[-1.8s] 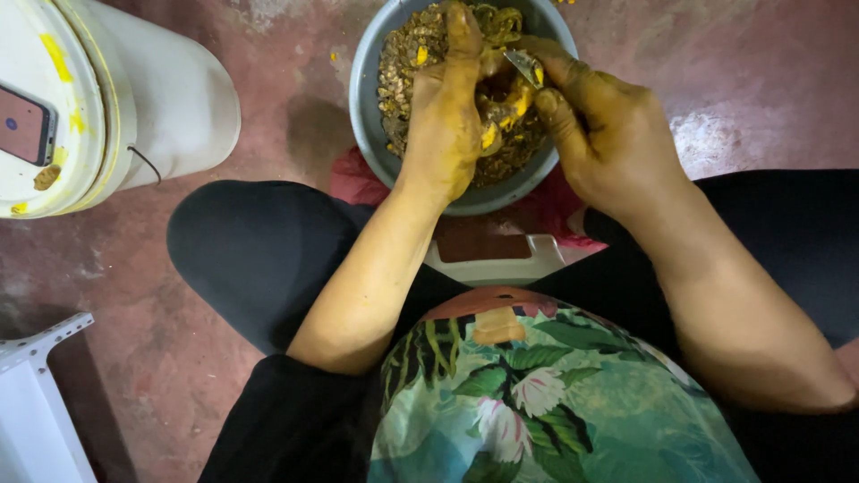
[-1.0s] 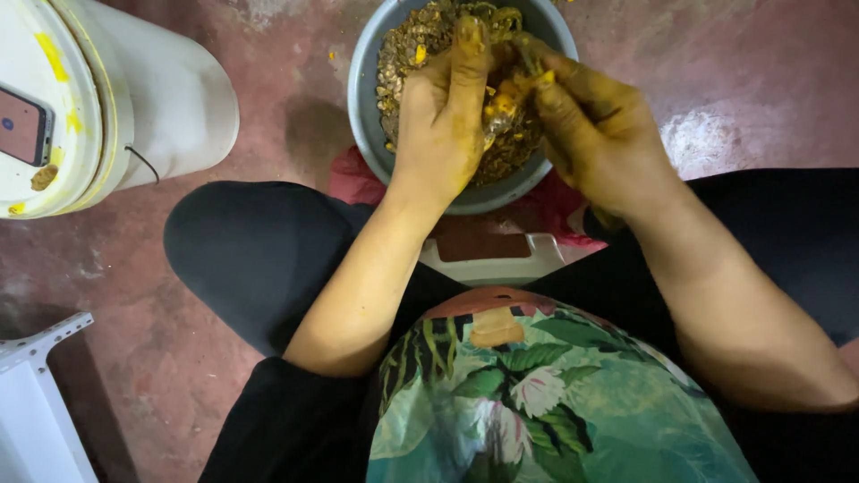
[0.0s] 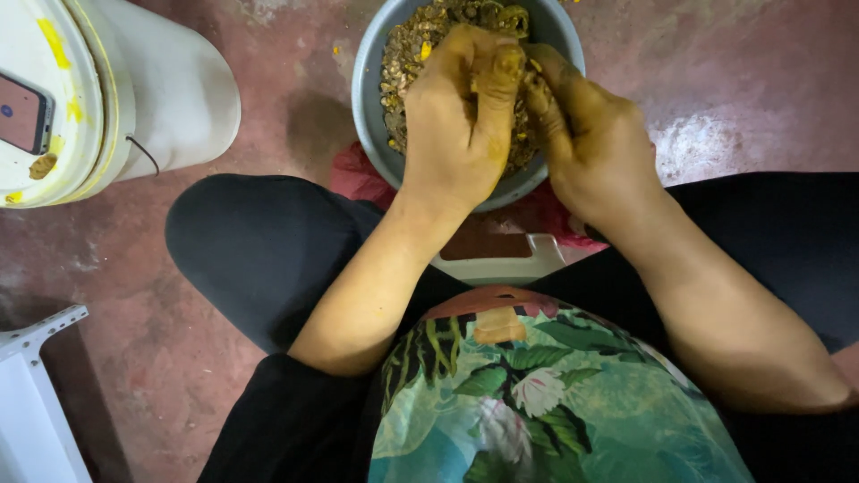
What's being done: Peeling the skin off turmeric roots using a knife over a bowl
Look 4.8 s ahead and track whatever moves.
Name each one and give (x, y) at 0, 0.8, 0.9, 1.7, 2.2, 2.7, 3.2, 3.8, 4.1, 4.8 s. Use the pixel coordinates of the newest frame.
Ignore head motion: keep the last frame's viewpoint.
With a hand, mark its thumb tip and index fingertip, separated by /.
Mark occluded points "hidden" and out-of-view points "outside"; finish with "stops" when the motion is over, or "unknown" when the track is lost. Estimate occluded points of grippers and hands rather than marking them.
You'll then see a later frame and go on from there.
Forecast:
small knife: (530, 114) (564, 139) (557, 79) (598, 141) (525, 111) (526, 123) (511, 152) (513, 145) (523, 137) (573, 79)
turmeric root: (526, 81) (502, 75) (507, 72) (511, 98) (510, 124) (511, 139) (516, 135) (520, 131) (520, 144) (516, 107)
left hand: (505, 54)/(502, 49) (451, 26)/(470, 32) (464, 16)/(477, 48) (515, 42)/(532, 41) (525, 72)/(523, 79) (524, 92)/(525, 95) (525, 88)/(530, 94) (527, 95)/(532, 100) (533, 100)/(545, 101) (528, 68)/(546, 57)
right hand: (534, 95)/(530, 48) (563, 91)/(558, 118) (562, 99)/(547, 84) (596, 77)/(573, 105) (551, 134)/(547, 63) (552, 154)/(548, 68) (539, 166)/(541, 80) (543, 161)/(546, 78) (553, 155)/(554, 112) (579, 104)/(562, 40)

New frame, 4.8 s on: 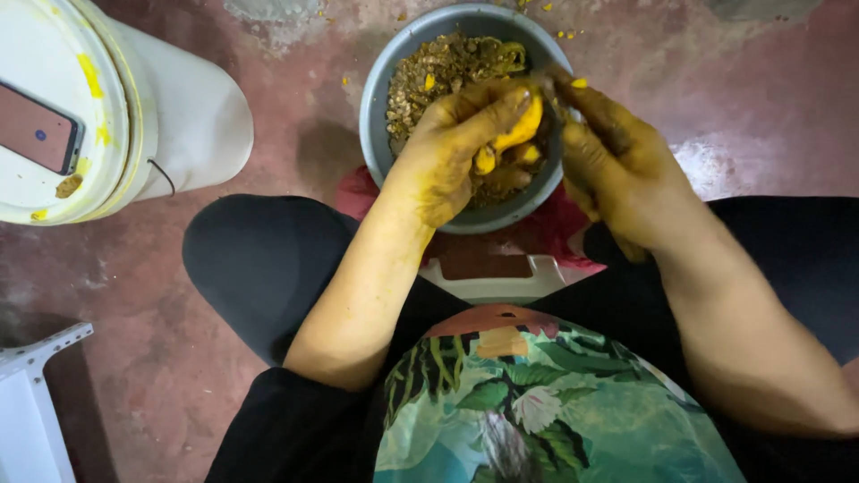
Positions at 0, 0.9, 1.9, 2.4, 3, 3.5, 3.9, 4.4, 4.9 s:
small knife: (564, 107) (521, 140) (542, 113) (540, 111) (544, 115) (524, 113) (572, 166) (538, 99) (493, 127)
turmeric root: (513, 131) (523, 124) (518, 132) (519, 130) (519, 133) (510, 127) (501, 108) (492, 111) (492, 107)
left hand: (523, 97)/(540, 87) (518, 84)/(523, 89) (511, 91)/(519, 96) (514, 95)/(515, 101) (510, 91)/(513, 104) (504, 82)/(504, 109) (487, 63)/(521, 92) (492, 81)/(519, 72) (493, 76)/(513, 58)
right hand: (570, 130)/(554, 73) (543, 167)/(545, 109) (550, 144)/(534, 103) (552, 134)/(530, 123) (553, 149)/(540, 146) (534, 142)/(519, 97) (564, 109)/(563, 145) (557, 125)/(560, 121) (514, 151)/(522, 119)

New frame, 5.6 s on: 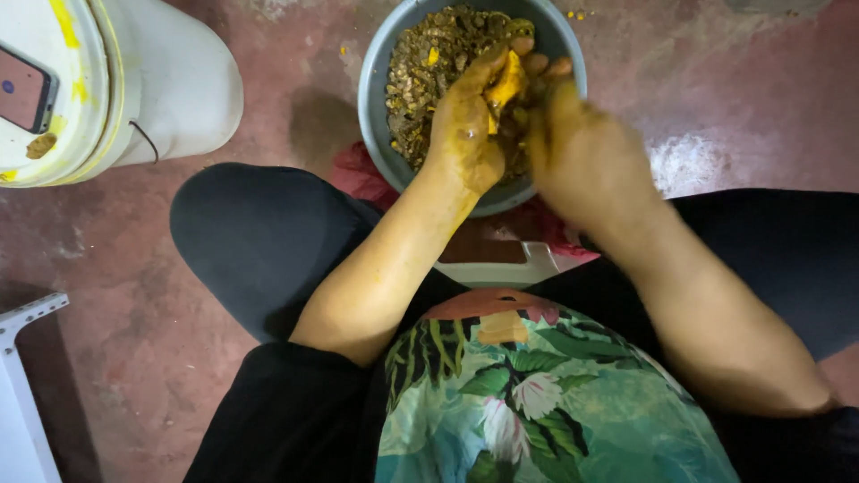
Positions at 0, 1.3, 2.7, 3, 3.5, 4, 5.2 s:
small knife: hidden hidden (505, 119) (495, 134) (493, 117) hidden (522, 107)
left hand: (504, 53)/(527, 46) (508, 41)/(538, 44) (451, 25)/(539, 51) (425, 45)/(519, 69) (428, 27)/(524, 54) (416, 24)/(525, 54) (521, 56)/(537, 40)
right hand: (530, 129)/(557, 66) (546, 135)/(568, 101) (512, 163)/(549, 100) (509, 176)/(520, 157) (499, 177)/(520, 138) (500, 170)/(521, 139) (502, 142)/(533, 86)

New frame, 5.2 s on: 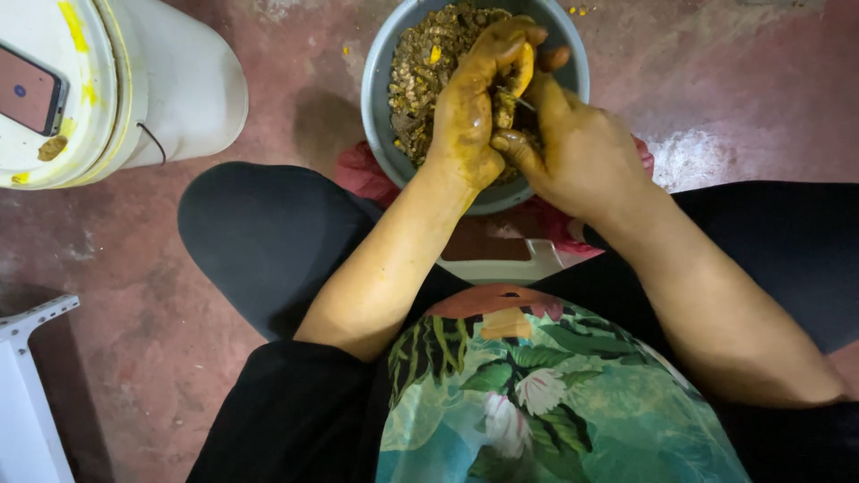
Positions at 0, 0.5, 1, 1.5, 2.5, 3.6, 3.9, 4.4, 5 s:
small knife: (521, 102) (525, 115) (528, 108) (534, 125) (541, 105) (543, 102) (536, 91) (531, 107) (532, 107)
turmeric root: (515, 83) (517, 86) (517, 85) (522, 87) (514, 99) (506, 86) (519, 104) (509, 103) (510, 101)
left hand: (518, 51)/(533, 35) (517, 45)/(526, 29) (518, 42)/(531, 28) (526, 44)/(541, 24) (524, 52)/(532, 29) (498, 35)/(527, 10) (530, 59)/(548, 11) (518, 56)/(539, 19) (511, 56)/(545, 13)
right hand: (502, 137)/(531, 82) (504, 137)/(530, 98) (509, 138)/(527, 86) (513, 147)/(526, 115) (507, 142)/(555, 98) (512, 145)/(554, 107) (502, 155)/(545, 82) (499, 148)/(539, 107) (487, 157)/(536, 107)

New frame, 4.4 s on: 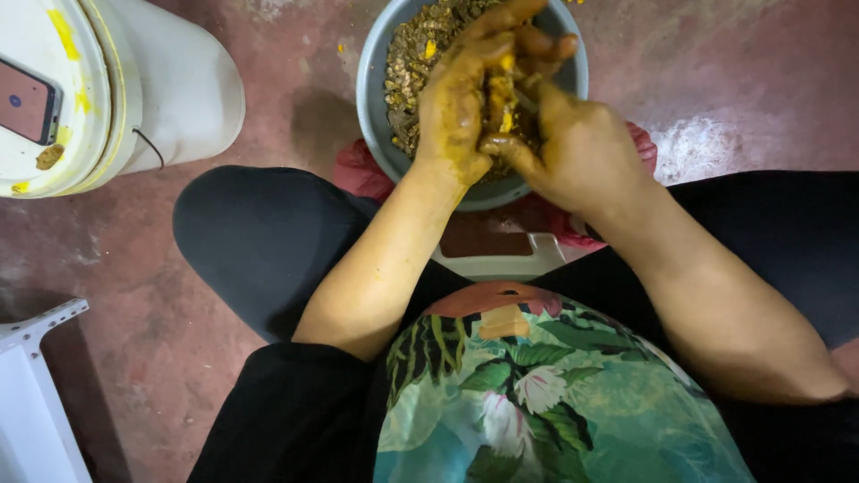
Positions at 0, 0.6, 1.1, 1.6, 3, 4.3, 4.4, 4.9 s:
small knife: (526, 99) (527, 100) (517, 116) (540, 116) (517, 117) (538, 98) (538, 80) (556, 84)
turmeric root: (502, 97) (503, 95) (500, 96) (511, 103) (494, 93) (497, 85) (497, 87) (536, 85)
left hand: (510, 49)/(530, 9) (502, 48)/(536, 2) (499, 49)/(524, 9) (538, 55)/(550, 8) (419, 7)/(533, 46) outside/(521, 36) outside/(519, 39) (526, 27)/(541, 6)
right hand: (495, 143)/(535, 99) (482, 152)/(531, 100) (487, 148)/(521, 103) (502, 167)/(534, 117) (494, 144)/(527, 99) (506, 146)/(547, 96) (513, 142)/(558, 89) (526, 113)/(541, 108)

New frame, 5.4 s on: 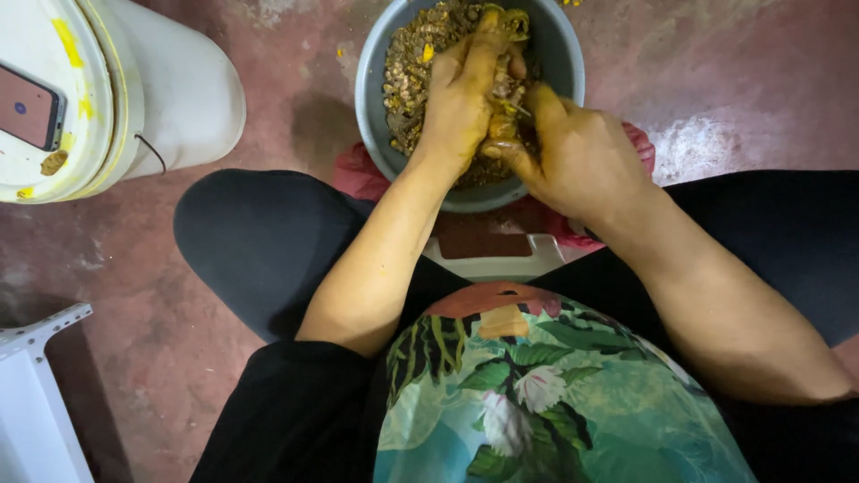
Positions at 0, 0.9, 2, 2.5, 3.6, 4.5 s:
small knife: (517, 109) (527, 112) (518, 124) (519, 107) (511, 142) (614, 112)
turmeric root: (505, 105) (507, 108) (507, 108) (507, 113) (498, 107) (535, 59)
left hand: (493, 27)/(520, 70) (494, 19)/(519, 67) (499, 24)/(506, 68) (527, 36)/(498, 72) (509, 56)/(504, 76) (498, 29)/(483, 26)
right hand: (496, 148)/(538, 108) (488, 160)/(533, 110) (500, 150)/(532, 122) (497, 148)/(544, 105) (491, 157)/(537, 138) (554, 68)/(570, 74)

